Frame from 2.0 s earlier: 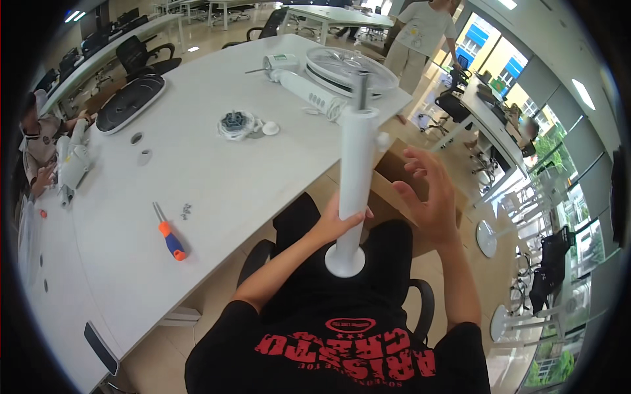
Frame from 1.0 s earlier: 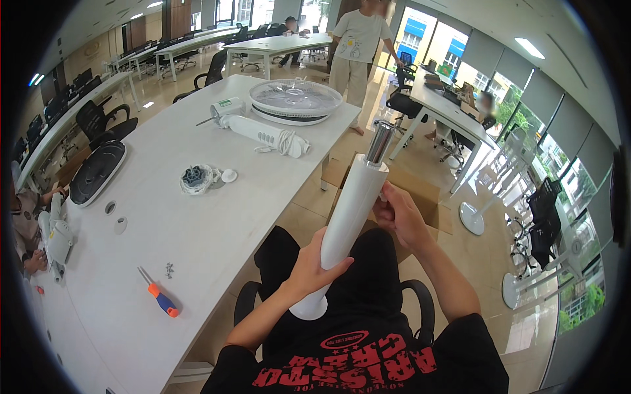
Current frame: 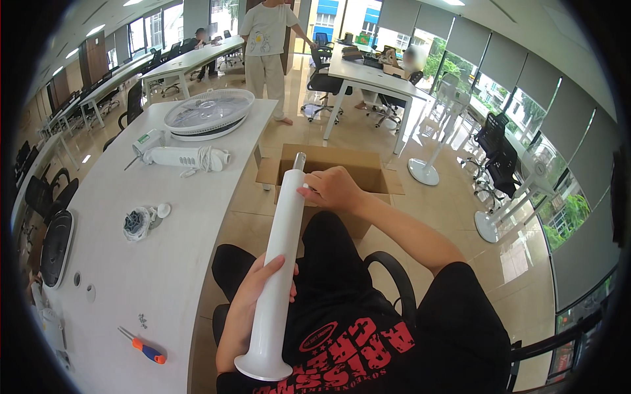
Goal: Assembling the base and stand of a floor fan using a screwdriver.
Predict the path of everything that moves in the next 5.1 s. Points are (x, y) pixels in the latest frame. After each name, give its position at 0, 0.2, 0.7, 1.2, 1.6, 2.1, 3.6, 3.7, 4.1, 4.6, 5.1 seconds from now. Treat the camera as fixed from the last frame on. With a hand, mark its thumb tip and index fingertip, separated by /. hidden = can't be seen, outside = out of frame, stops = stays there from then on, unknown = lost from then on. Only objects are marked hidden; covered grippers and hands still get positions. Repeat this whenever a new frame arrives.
white fan stand pole: (279, 264) (282, 267) (283, 273) (271, 280) (282, 248) (272, 248) (270, 261) (273, 259) (361, 194) (416, 216) (269, 248)
left hand: (281, 256)/(288, 255) (278, 250)/(295, 255) (283, 249)/(288, 235) (264, 239)/(288, 238) (266, 247)/(279, 246) (230, 250)/(246, 232) (270, 303)/(232, 229) (276, 305)/(233, 228) (290, 276)/(274, 237) (296, 286)/(291, 244) (287, 289)/(254, 238)
right hand: (299, 193)/(312, 187) (301, 195)/(316, 193) (308, 203)/(317, 209) (304, 286)/(275, 239) (285, 270)/(273, 230) (276, 275)/(265, 238) (284, 295)/(273, 273) (285, 294)/(275, 273) (313, 232)/(310, 210) (365, 243)/(370, 201) (280, 285)/(274, 262)

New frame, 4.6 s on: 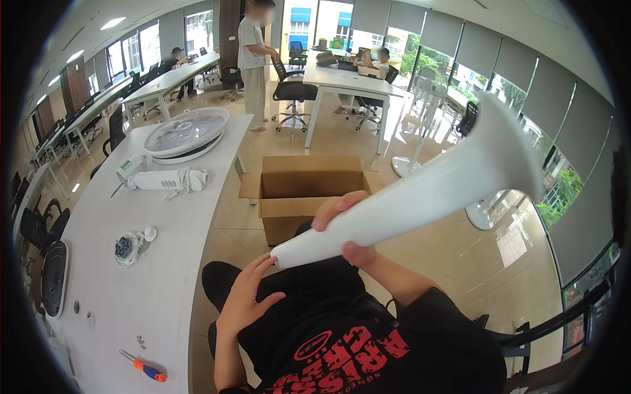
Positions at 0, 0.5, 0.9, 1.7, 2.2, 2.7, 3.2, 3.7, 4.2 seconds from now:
white fan stand pole: (389, 215) (253, 260) (242, 278) (254, 286) (290, 297) (268, 289) (253, 278) (247, 272) (246, 272)
left hand: (280, 295)/(270, 254) (271, 299)/(236, 252) (264, 294)/(242, 260) (265, 300)/(249, 272) (294, 308)/(293, 281) (276, 300)/(265, 272) (264, 287)/(247, 262) (257, 283)/(242, 258) (257, 283)/(239, 258)
right hand: (335, 247)/(336, 205) (269, 296)/(261, 274) (271, 306)/(260, 285) (272, 290)/(259, 269) (277, 283)/(269, 275) (269, 281)/(262, 269) (259, 239)/(254, 234) (147, 242)/(137, 229) (141, 263)/(122, 235)

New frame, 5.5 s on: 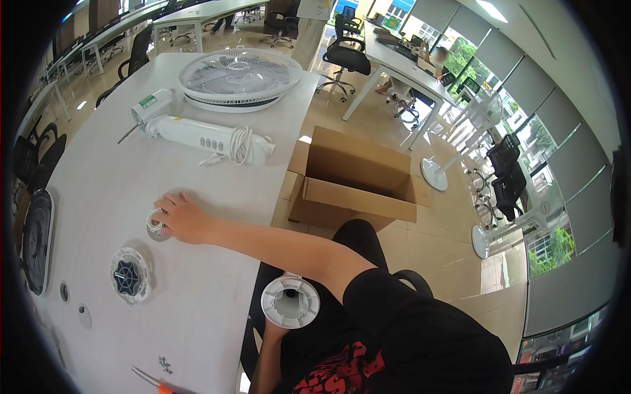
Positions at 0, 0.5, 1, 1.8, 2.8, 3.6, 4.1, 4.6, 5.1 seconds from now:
white fan stand pole: (291, 300) (291, 300) (291, 299) (292, 299) (297, 300) (376, 315) (385, 304) (390, 303) (391, 294)
round perforated metal plate: (159, 231) (159, 231) (159, 231) (159, 226) (262, 249) (477, 305) (431, 327) (421, 328) (426, 319)
small white plastic nut: (158, 219) (165, 207) (175, 191) stops
right hand: (161, 236)/(154, 220) (172, 218)/(170, 212) (163, 226)/(153, 214) (169, 239)/(150, 217) (249, 254)/(239, 229) (435, 325)/(425, 302) (389, 339)/(388, 323) (386, 338)/(387, 314) (421, 302)/(410, 280)

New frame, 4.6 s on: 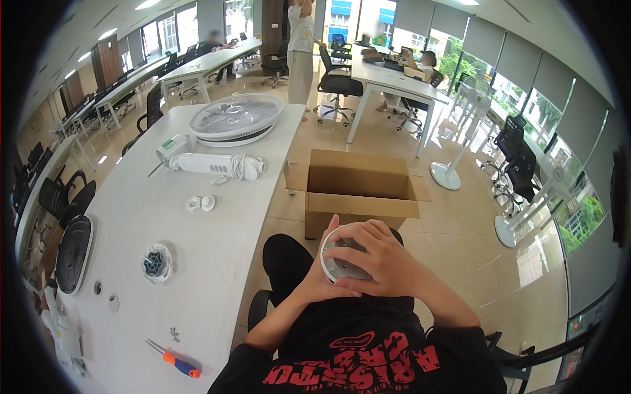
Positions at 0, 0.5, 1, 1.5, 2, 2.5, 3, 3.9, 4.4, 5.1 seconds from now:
round perforated metal plate: (348, 258) (352, 249) (355, 249) (353, 246) (355, 247) (355, 245) (355, 247) (354, 259) (350, 255) (348, 254)
left hand: (360, 296)/(334, 216) (361, 283)/(321, 215) (360, 288)/(332, 225) stops
right hand: (337, 285)/(328, 256) (361, 246)/(344, 226) (368, 259)/(356, 231) (367, 249)/(349, 231) (371, 242)/(365, 219) (349, 268)/(360, 227) (365, 260)/(358, 238) (362, 278)/(351, 250) (354, 273)/(347, 244) (351, 270)/(347, 242)

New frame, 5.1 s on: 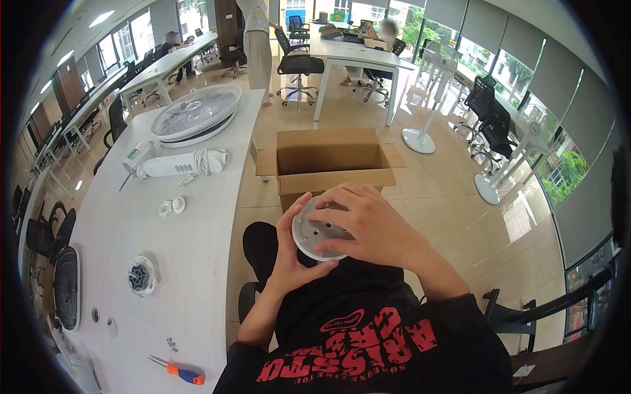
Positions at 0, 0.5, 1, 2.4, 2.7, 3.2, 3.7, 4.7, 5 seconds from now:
white fan stand pole: hidden (321, 231) (313, 226) (285, 183) (294, 189) (279, 187) (245, 208) (272, 244) (270, 261)
round perforated metal plate: (318, 231) (317, 231) (312, 221) (287, 176) (301, 180) (282, 178) (245, 204) (273, 239) (270, 258)
orange and blue screwdriver: (178, 371) (178, 371) (178, 371) (178, 371) (178, 371) (178, 371) (178, 371) (179, 372) (175, 338)
right hand: (325, 248)/(315, 219) (329, 248)/(315, 231) (322, 263)/(308, 200) (304, 204)/(282, 163) (314, 209)/(296, 162) (266, 154)/(258, 124) (208, 155)/(207, 153) (210, 386)/(188, 380) (192, 340)/(177, 330)

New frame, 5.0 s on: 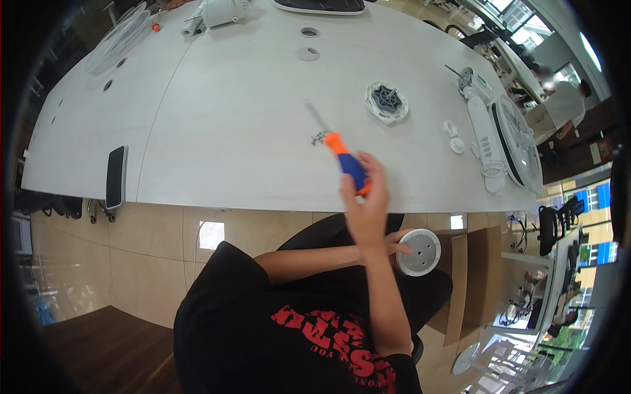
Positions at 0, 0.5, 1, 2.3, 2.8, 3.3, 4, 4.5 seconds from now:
white fan stand pole: (416, 252) (415, 257) (415, 259) (425, 272) (430, 274) (430, 273) (424, 270) (427, 275)
round perforated metal plate: (419, 252) (417, 256) (417, 259) (426, 272) (430, 274) (431, 273) (425, 270) (428, 275)
orange and blue screwdriver: (339, 152) (359, 156) (361, 155) (463, 302) (460, 300) stops
small metal screw: hidden hidden (325, 128) (443, 261) stops
left hand: (413, 253)/(422, 236) (410, 254)/(419, 238) (408, 259)/(417, 242) (426, 253)/(433, 256) (432, 257)/(438, 259) (432, 257)/(438, 258) (424, 259)/(433, 256) (425, 264)/(435, 259)
right hand: (343, 176)/(352, 157) (366, 170)/(372, 158) (371, 169)/(377, 157) (469, 314)/(473, 307) unknown

